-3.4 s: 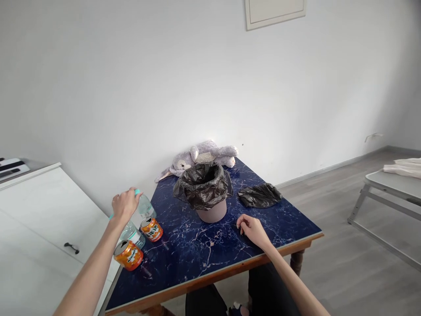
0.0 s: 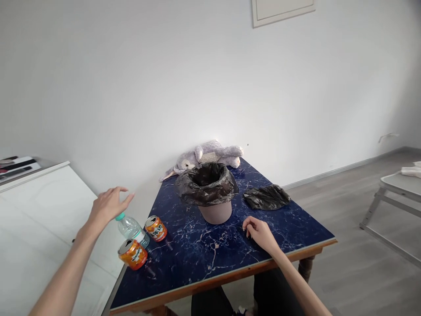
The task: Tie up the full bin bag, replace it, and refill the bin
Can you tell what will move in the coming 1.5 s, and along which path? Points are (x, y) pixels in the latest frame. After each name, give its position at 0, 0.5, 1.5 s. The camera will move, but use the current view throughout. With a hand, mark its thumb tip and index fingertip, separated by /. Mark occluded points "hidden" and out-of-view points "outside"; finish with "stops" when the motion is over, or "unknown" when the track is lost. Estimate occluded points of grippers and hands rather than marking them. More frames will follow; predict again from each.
clear plastic bottle with teal cap: (132, 230) (128, 229) (210, 183)
left hand: (134, 194)/(128, 192) (123, 212)/(120, 214) (197, 172)/(198, 167)

